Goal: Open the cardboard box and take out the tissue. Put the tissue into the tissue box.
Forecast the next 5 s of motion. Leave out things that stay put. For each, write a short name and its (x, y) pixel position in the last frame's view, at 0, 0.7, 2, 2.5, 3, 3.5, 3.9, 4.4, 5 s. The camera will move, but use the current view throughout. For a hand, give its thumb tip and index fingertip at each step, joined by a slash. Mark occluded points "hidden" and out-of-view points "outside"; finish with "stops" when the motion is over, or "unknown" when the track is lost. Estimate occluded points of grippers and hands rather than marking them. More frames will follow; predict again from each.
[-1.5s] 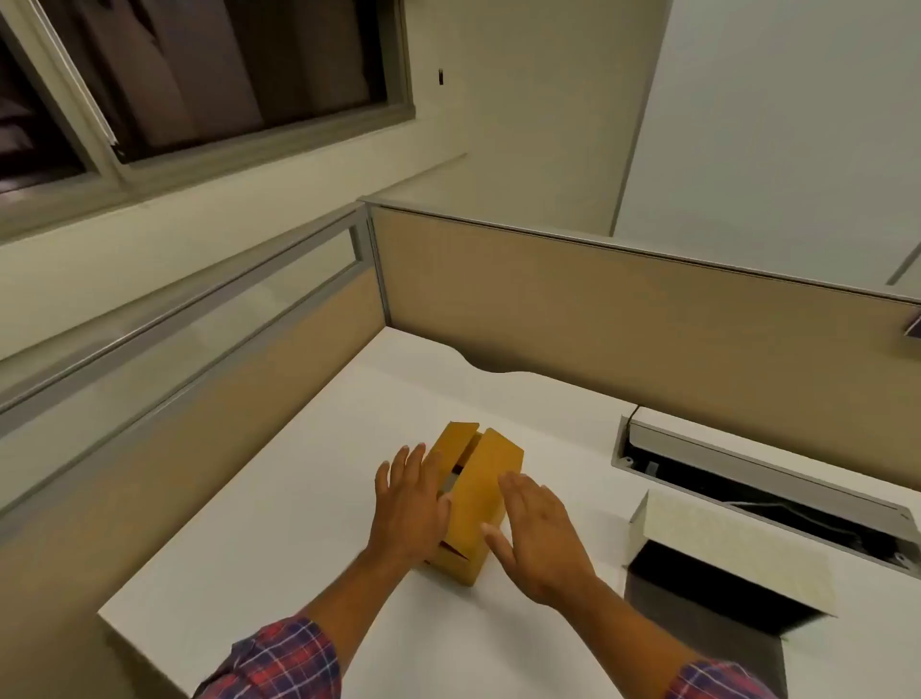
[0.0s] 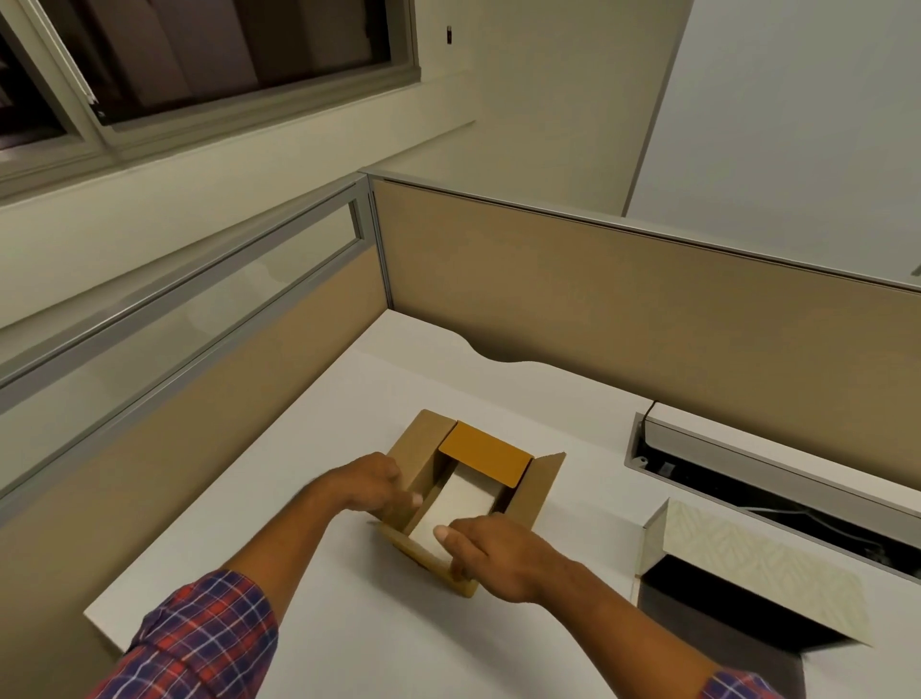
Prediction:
brown cardboard box: (463, 504) (457, 510) (465, 514) (463, 515) (462, 516) (455, 518) (456, 518) (432, 501) (432, 501)
stack of white tissues: (458, 509) (458, 509) (469, 503) (477, 509) (475, 509) (468, 501) (449, 476) (550, 498) (709, 575)
left hand: (420, 500)/(396, 471) (393, 554)/(396, 469) (483, 525)/(447, 503) (500, 512)/(470, 508) (500, 507)/(482, 514) (488, 496)/(476, 503) (446, 459)/(452, 462) (541, 475)/(555, 469) (692, 550)/(688, 523)
right hand: (440, 527)/(459, 560) (480, 464)/(512, 425) (509, 536)/(532, 481) (511, 538)/(535, 483) (513, 541)/(534, 489) (513, 540)/(534, 492) (516, 513)/(525, 476) (565, 560)/(584, 500) (745, 646)/(756, 619)

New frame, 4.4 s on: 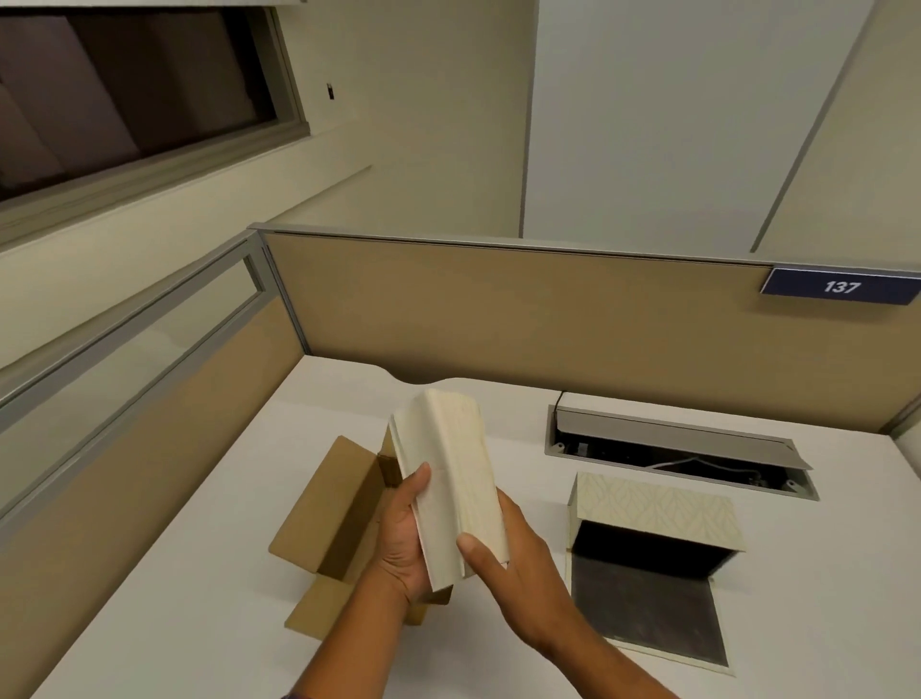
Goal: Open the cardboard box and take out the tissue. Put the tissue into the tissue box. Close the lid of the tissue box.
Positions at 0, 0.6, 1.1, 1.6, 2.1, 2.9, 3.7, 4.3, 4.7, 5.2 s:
stack of white tissues: (449, 487) (585, 516) (651, 605) (657, 593) (652, 575) (648, 570) (651, 581) (651, 581) hidden hidden
patterned cream tissue box with hinged lid: (652, 548) (652, 548) (652, 548) (652, 548) (652, 548) (652, 548) (652, 529) (660, 561) (662, 585) (656, 600)
left hand: (443, 471)/(463, 466) (572, 501)/(572, 481) (584, 573)/(580, 579) (594, 557)/(584, 575) (590, 538)/(573, 558) (588, 536)/(569, 554) (575, 515)/(564, 495) (583, 547)/(589, 523) (582, 564)/(587, 563) (583, 606)/(590, 610)
right hand: (462, 535)/(481, 482) (620, 566)/(639, 547) (718, 621)/(707, 625) (732, 594)/(721, 600) (720, 563)/(708, 582) (714, 558)/(705, 586) (748, 536)/(732, 531) (763, 575)/(746, 572) (768, 604)/(748, 659) (749, 644)/(743, 697)

